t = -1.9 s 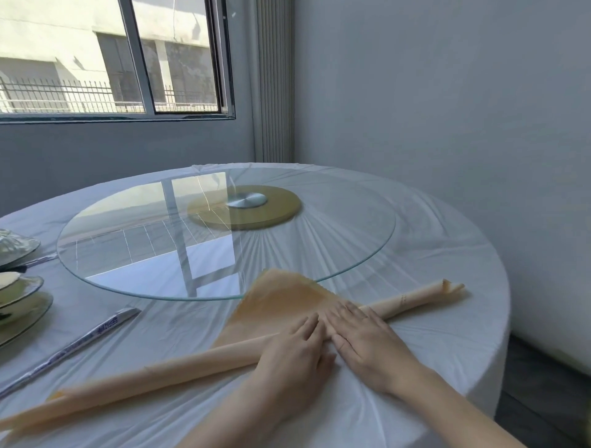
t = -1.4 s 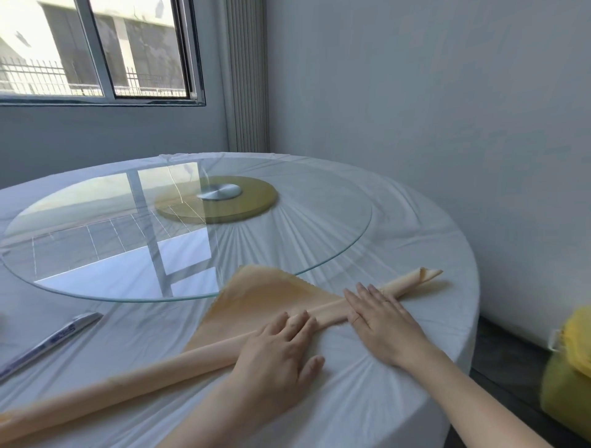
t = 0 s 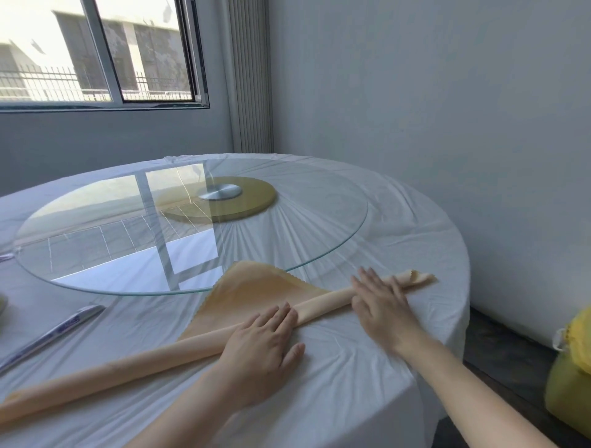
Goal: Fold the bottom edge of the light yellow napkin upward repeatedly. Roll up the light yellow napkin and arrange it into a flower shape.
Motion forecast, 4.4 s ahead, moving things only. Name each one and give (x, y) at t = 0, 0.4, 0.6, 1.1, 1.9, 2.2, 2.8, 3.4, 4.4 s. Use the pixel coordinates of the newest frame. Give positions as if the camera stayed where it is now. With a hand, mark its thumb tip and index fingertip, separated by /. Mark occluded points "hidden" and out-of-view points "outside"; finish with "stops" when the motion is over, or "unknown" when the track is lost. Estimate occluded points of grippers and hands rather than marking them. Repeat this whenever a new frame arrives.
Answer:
light yellow cloth napkin: (259, 309) (254, 310) (250, 314) (241, 313) (235, 322) (235, 321) (238, 318) (264, 314) (316, 300)
left hand: (307, 344)/(301, 299) (281, 350)/(261, 308) (261, 359)/(238, 314) (237, 362)/(223, 317) (135, 399)/(120, 344) (111, 399)/(89, 353) (87, 387)/(50, 352) (241, 336)/(237, 342) (247, 355)/(262, 354)
right hand: (360, 296)/(350, 269) (304, 318)/(295, 289) (300, 323)/(288, 286) (249, 342)/(235, 305) (247, 351)/(235, 307) (247, 351)/(235, 306) (242, 346)/(237, 306) (278, 328)/(267, 304) (321, 312)/(319, 286)

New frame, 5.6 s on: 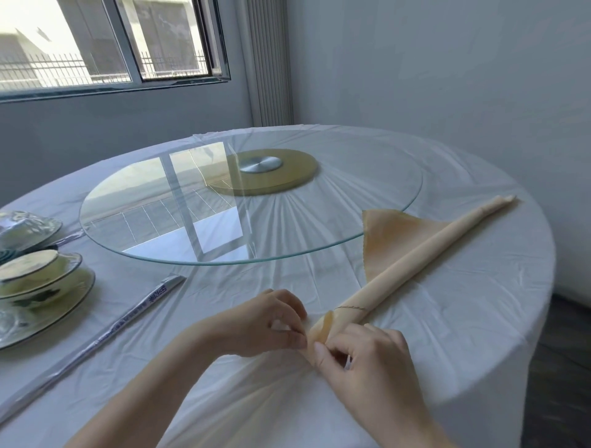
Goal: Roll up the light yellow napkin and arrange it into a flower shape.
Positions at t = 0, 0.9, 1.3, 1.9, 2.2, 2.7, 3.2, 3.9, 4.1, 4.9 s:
light yellow cloth napkin: (392, 268) (399, 262) (399, 263) (400, 260) (402, 261) (404, 259) (408, 262) (411, 261) (412, 260) (422, 278)
left hand: (308, 342)/(308, 340) (307, 347)/(317, 340) (317, 327)/(319, 326) (324, 334)/(330, 329) (326, 322)/(327, 324) (330, 326)/(340, 319) (353, 324)/(357, 323) (370, 318)/(372, 315) (365, 306)/(371, 301) (393, 339)/(401, 331)
right hand: (315, 346)/(340, 368) (314, 344)/(328, 359) (316, 352)/(328, 345) (329, 336)/(337, 348) (326, 329)/(340, 331) (332, 326)/(329, 325) (351, 345)/(366, 334) (365, 313)/(388, 330) (366, 323)/(379, 315) (410, 341)/(408, 339)

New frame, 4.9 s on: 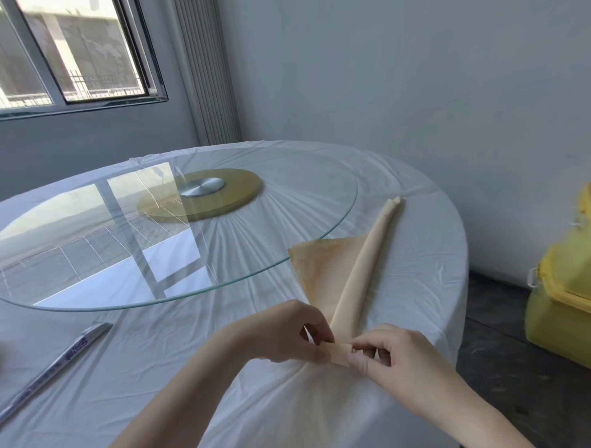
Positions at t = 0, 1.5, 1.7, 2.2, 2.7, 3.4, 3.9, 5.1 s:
light yellow cloth napkin: (349, 291) (358, 288) (359, 288) (364, 300) (368, 309) (370, 310) (372, 307) (382, 297)
left hand: (329, 356)/(334, 347) (361, 328)/(362, 318) (359, 341)/(361, 321) (374, 347)/(369, 344) (382, 350)/(373, 342) (374, 350)/(376, 336) (373, 345)/(378, 326) (384, 325)/(379, 296)
right hand: (342, 356)/(341, 353) (361, 340)/(366, 346) (364, 333)/(367, 335) (388, 371)/(386, 356) (392, 363)/(384, 351) (392, 368)/(386, 339) (386, 336)/(380, 338) (393, 325)/(388, 298)

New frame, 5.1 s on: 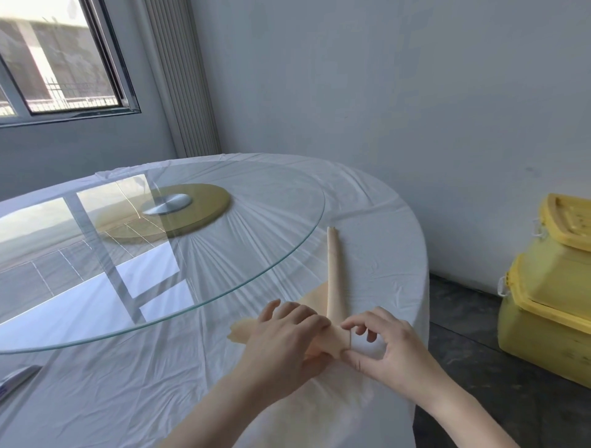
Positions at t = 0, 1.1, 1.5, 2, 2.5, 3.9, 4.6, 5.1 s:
light yellow cloth napkin: (332, 328) (330, 343) (330, 337) (327, 341) (325, 351) (320, 349) (321, 332) (319, 318)
left hand: (333, 359)/(332, 325) (335, 372)/(329, 336) (325, 362)/(322, 333) (328, 370)/(324, 333) (334, 376)/(329, 341) (329, 375)/(325, 336) (328, 348)/(318, 330) (321, 350)/(318, 311)
right hand: (341, 360)/(339, 329) (340, 358)/(342, 348) (337, 359)/(337, 325) (337, 359)/(337, 334) (337, 369)/(334, 347) (327, 350)/(326, 340) (329, 318)/(322, 320) (325, 336)/(325, 301)

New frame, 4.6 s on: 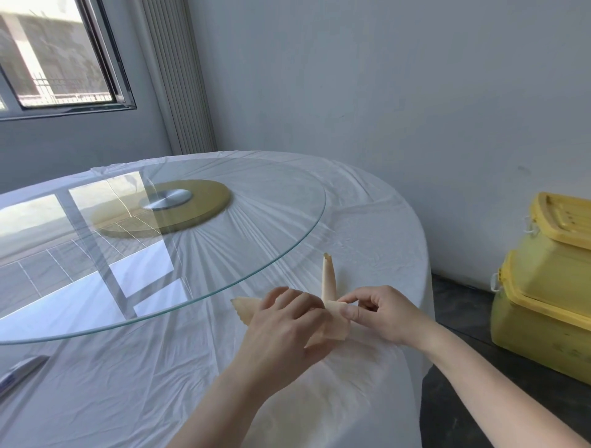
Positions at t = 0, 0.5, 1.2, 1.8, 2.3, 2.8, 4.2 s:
light yellow cloth napkin: (331, 319) (328, 306) (325, 326) (320, 310) (315, 296) (308, 288) (200, 340)
left hand: (338, 334)/(328, 317) (331, 336)/(327, 300) (336, 343)/(321, 321) (331, 328)/(321, 298) (319, 319)/(318, 285) (315, 300)/(314, 273) (222, 316)/(212, 293)
right hand: (339, 305)/(331, 308) (334, 324)/(334, 290) (337, 330)/(331, 307) (332, 287)/(325, 285) (321, 283)/(313, 274) (313, 263)/(317, 282) (218, 324)/(203, 296)

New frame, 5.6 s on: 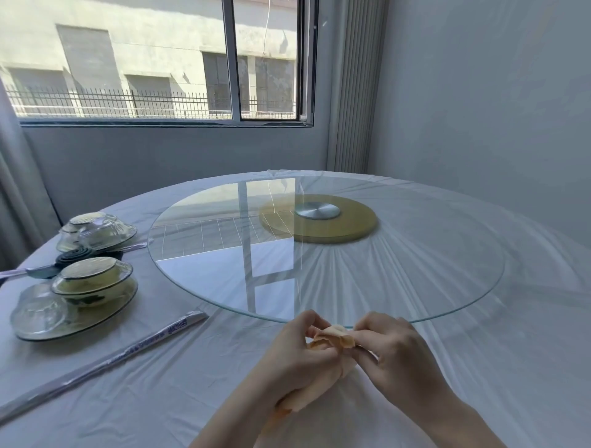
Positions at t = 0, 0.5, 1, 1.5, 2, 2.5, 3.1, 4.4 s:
light yellow cloth napkin: (323, 369) (333, 373) (335, 376) (342, 373) (344, 375) (338, 376) (331, 381) (326, 382)
left hand: (340, 345)/(335, 333) (347, 341)/(340, 335) (344, 335)/(341, 343) (345, 332)/(349, 339) (347, 336)/(357, 336) (350, 334)/(358, 337) (341, 332)/(347, 334) (333, 330)/(339, 336)
right hand: (349, 344)/(343, 341) (358, 335)/(362, 344) (347, 340)/(344, 327) (353, 346)/(343, 341) (345, 350)/(354, 348) (343, 347)/(347, 332) (344, 336)/(349, 336) (340, 335)/(352, 332)

